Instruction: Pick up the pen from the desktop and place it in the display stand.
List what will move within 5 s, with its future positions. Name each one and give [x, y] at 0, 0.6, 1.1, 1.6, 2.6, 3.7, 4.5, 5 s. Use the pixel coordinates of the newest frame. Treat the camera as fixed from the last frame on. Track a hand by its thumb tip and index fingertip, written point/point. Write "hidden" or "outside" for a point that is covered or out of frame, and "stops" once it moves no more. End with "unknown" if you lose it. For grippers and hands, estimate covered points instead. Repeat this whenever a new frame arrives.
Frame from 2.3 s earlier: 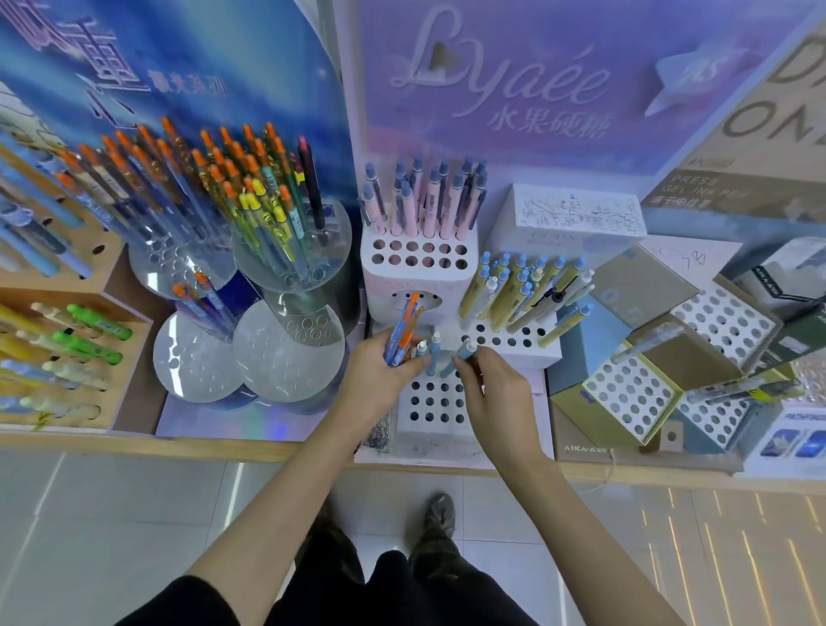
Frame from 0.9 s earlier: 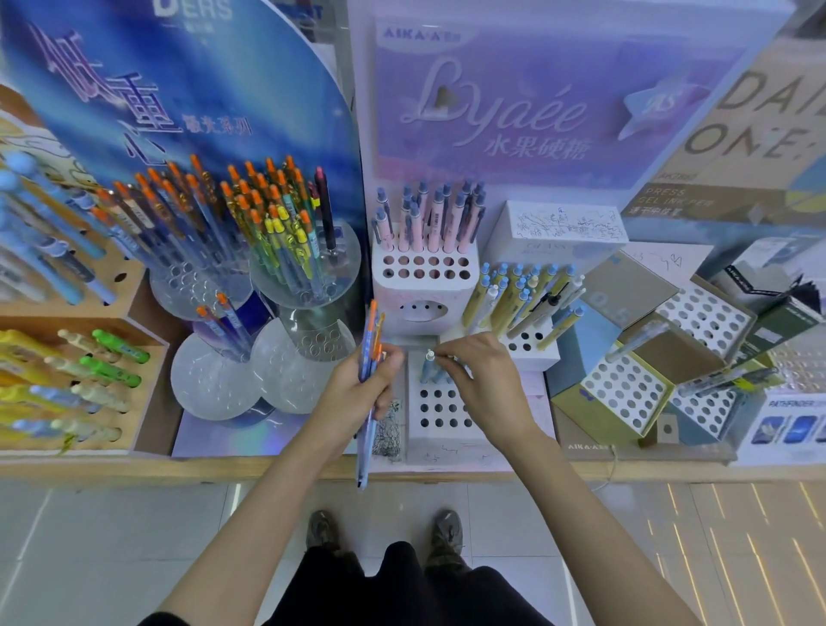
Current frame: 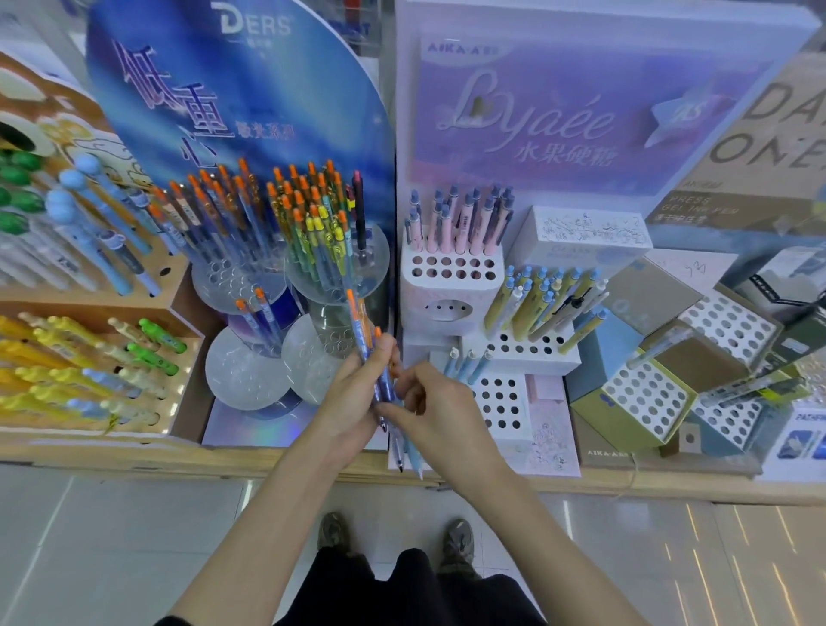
blue pen with orange top: [385, 387] [332, 384] [272, 337] [266, 323] [270, 316] stops
light blue pen: [400, 426] [306, 424] [171, 441] [159, 423] [166, 402] [531, 363] [492, 365] [495, 363]
purple pen with pink top: hidden hidden hidden hidden [142, 398] [360, 383] [390, 363] [380, 363]
blue pen with orange top: [363, 342] [260, 352] [144, 370] [126, 356] [106, 354] [341, 333] [350, 345] [334, 345]
left hand: [390, 337]/[399, 350] [287, 346]/[309, 350] [174, 362]/[188, 365] [153, 346]/[174, 353] [138, 340]/[160, 338] [367, 327]/[372, 335] [386, 333]/[393, 334] [371, 332]/[378, 340]
right hand: [377, 404]/[392, 393] [316, 388]/[323, 392] [264, 342]/[260, 341] [255, 325]/[255, 332] [176, 352]/[187, 366] [527, 362]/[537, 365] [498, 374]/[494, 379] [496, 382]/[494, 387]

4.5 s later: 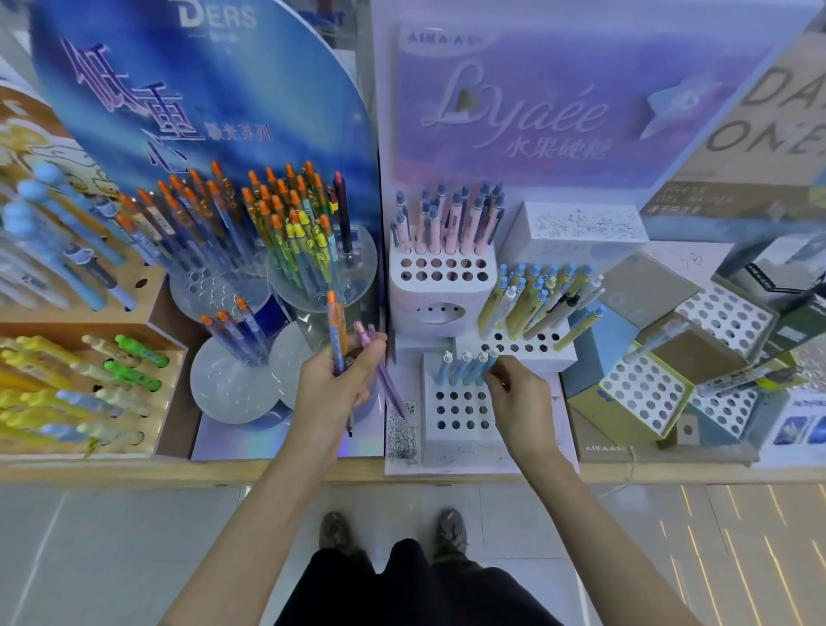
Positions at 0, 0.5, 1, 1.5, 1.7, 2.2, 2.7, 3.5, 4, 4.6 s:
purple pen with pink top: [382, 372] [372, 373] [368, 379] [356, 366] [337, 360] [384, 294] [361, 304] [352, 309] [344, 314] [342, 317]
blue pen with orange top: [339, 355] [321, 357] [317, 364] [309, 364] [259, 363] [187, 361] [194, 349] [195, 356] [190, 359] [169, 375]
left hand: [377, 342]/[384, 341] [360, 342]/[369, 348] [362, 352]/[360, 359] [357, 351]/[357, 357] [303, 344]/[308, 341] [185, 330]/[222, 339] [190, 324]/[224, 323] [182, 327]/[224, 330] [186, 340]/[183, 329] [214, 397]/[194, 365]
right hand: [494, 375]/[490, 380] [492, 382]/[490, 387] [494, 365]/[500, 351] [374, 390]/[375, 364] [332, 385]/[333, 368] [364, 310]/[366, 307] [349, 319]/[348, 314] [347, 322]/[355, 323] [332, 331]/[342, 296] [209, 357]/[198, 359]

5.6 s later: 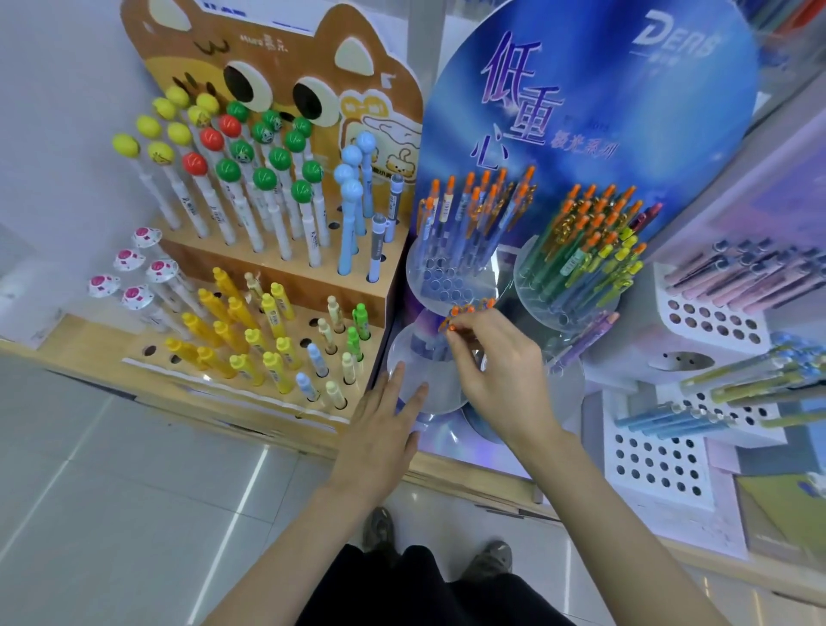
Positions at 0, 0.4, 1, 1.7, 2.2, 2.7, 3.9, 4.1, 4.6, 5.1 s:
left hand: [419, 420]/[425, 371] [417, 418]/[425, 369] [418, 419]/[424, 370] [444, 342]/[452, 286] [494, 424]/[511, 409] outside outside outside outside outside
right hand: [455, 330]/[454, 330] [459, 339]/[458, 339] [439, 311]/[442, 310] [493, 354]/[475, 300] [588, 451]/[573, 427] outside outside outside outside outside

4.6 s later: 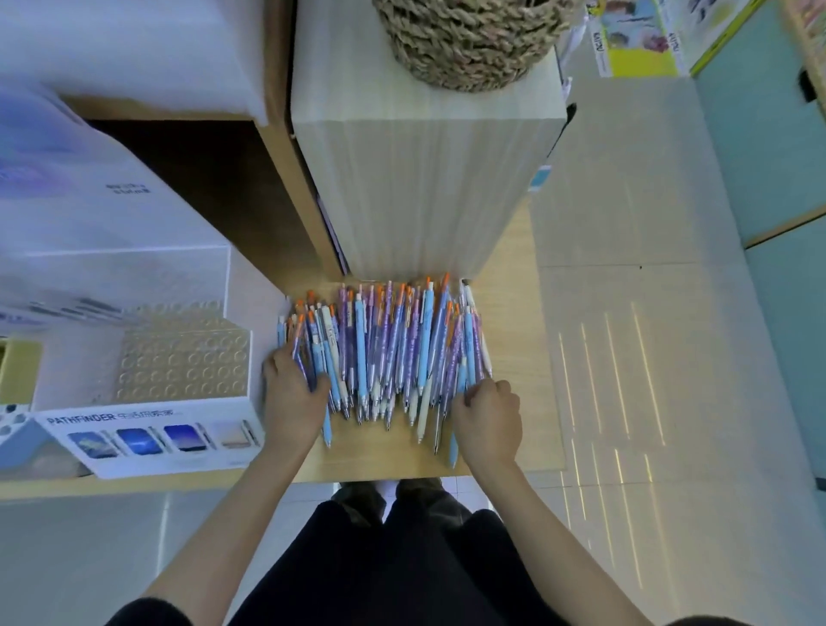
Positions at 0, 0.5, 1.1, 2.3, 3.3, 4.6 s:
left hand: [320, 371]/[298, 348] [307, 372]/[299, 356] [319, 359]/[312, 365] [391, 324]/[328, 310] [358, 335]/[292, 325] [328, 322]/[307, 306]
right hand: [464, 390]/[471, 397] [460, 382]/[470, 393] [464, 357]/[459, 378] [416, 318]/[451, 314] [441, 319]/[485, 300] [427, 309]/[464, 302]

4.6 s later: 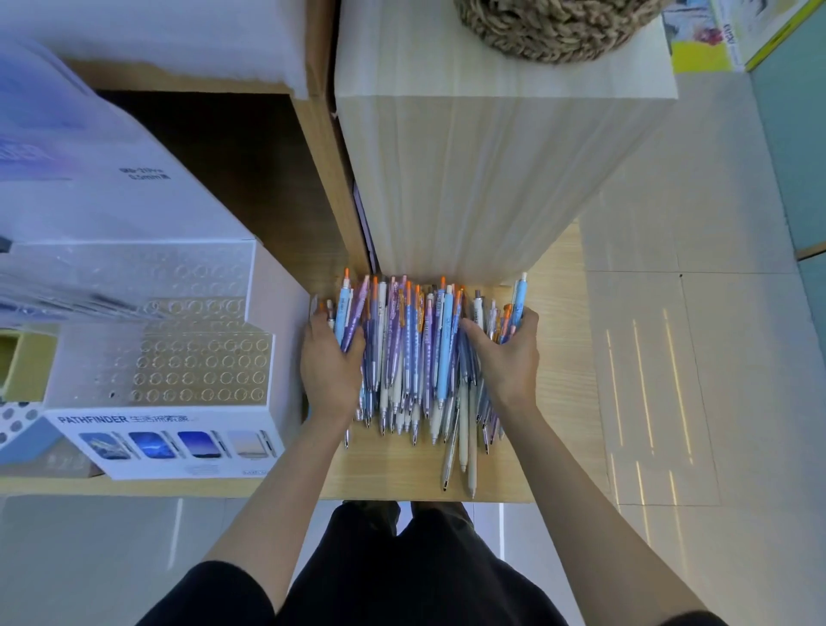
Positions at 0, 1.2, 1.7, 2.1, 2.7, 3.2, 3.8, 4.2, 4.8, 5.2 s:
small bunch of assorted pens: [348, 320] [370, 306] [364, 294] [353, 313] [289, 374] [80, 614] outside outside outside outside
large bunch of assorted pens: [493, 355] [504, 355] [496, 359] [453, 412] [433, 463] [235, 542] outside outside outside outside
white gel pen: hidden hidden [383, 385] [378, 387] [287, 523] outside outside outside outside outside
white gel pen: hidden hidden hidden [432, 426] [412, 483] [210, 554] outside outside outside outside
left hand: [355, 327]/[333, 308] [380, 307]/[369, 301] [381, 294]/[374, 280] [371, 275]/[359, 254] [304, 327]/[310, 318] [67, 588]/[141, 554] outside outside outside outside
right hand: [462, 317]/[502, 311] [483, 317]/[498, 313] [473, 317]/[487, 308] [388, 381]/[434, 328] [357, 441]/[406, 364] [125, 531]/[139, 489] outside outside outside outside

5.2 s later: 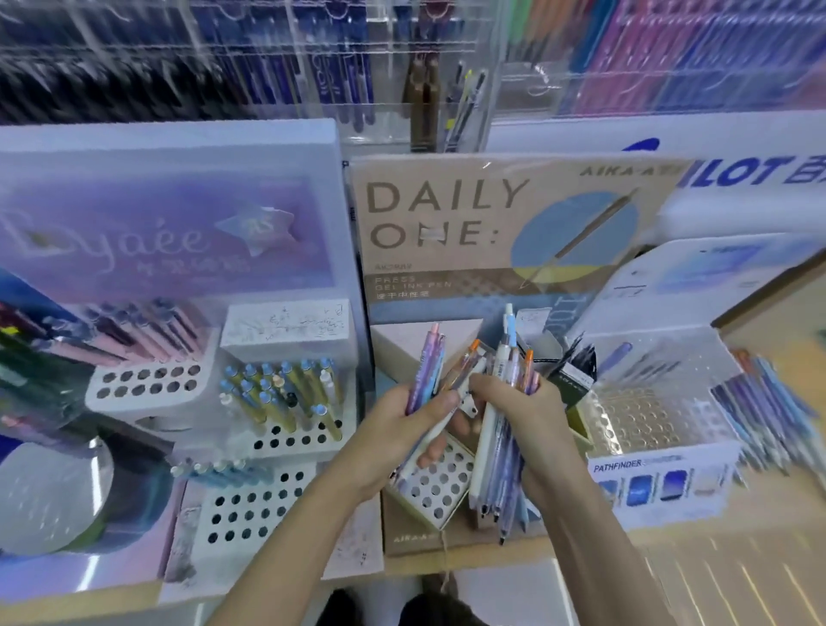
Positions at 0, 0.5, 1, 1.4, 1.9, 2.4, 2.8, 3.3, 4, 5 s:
small bunch of assorted pens: [427, 387] [402, 370] [407, 362] [426, 350] [446, 360] [452, 363] [460, 375] [449, 367] [426, 337] [395, 344]
large bunch of assorted pens: [505, 423] [562, 362] [532, 336] [532, 343] [522, 377] [520, 386] [530, 395] [567, 383] [570, 358] [512, 318]
white gel pen: [443, 413] [509, 340] [484, 330] [483, 320] stops
white gel pen: [488, 426] [526, 383] [507, 355] [518, 336] [504, 376] [502, 380] [501, 389] [493, 373] [496, 343] [473, 352]
left hand: [457, 393]/[463, 405] [418, 366]/[427, 372] [421, 358]/[431, 359] [446, 347]/[453, 339] [467, 355]/[483, 369] [504, 406]/[477, 390] [504, 408]/[488, 407] [482, 397]/[470, 394] [456, 352]/[452, 354] [422, 358]/[419, 362]
right hand: [468, 381]/[475, 387] [534, 318]/[546, 343] [499, 305]/[518, 325] [495, 324]/[518, 342] [478, 330]/[491, 343] [495, 324]/[496, 343] [507, 336]/[508, 343] [516, 345]/[540, 353] [532, 317]/[553, 349] [486, 325]/[516, 336]

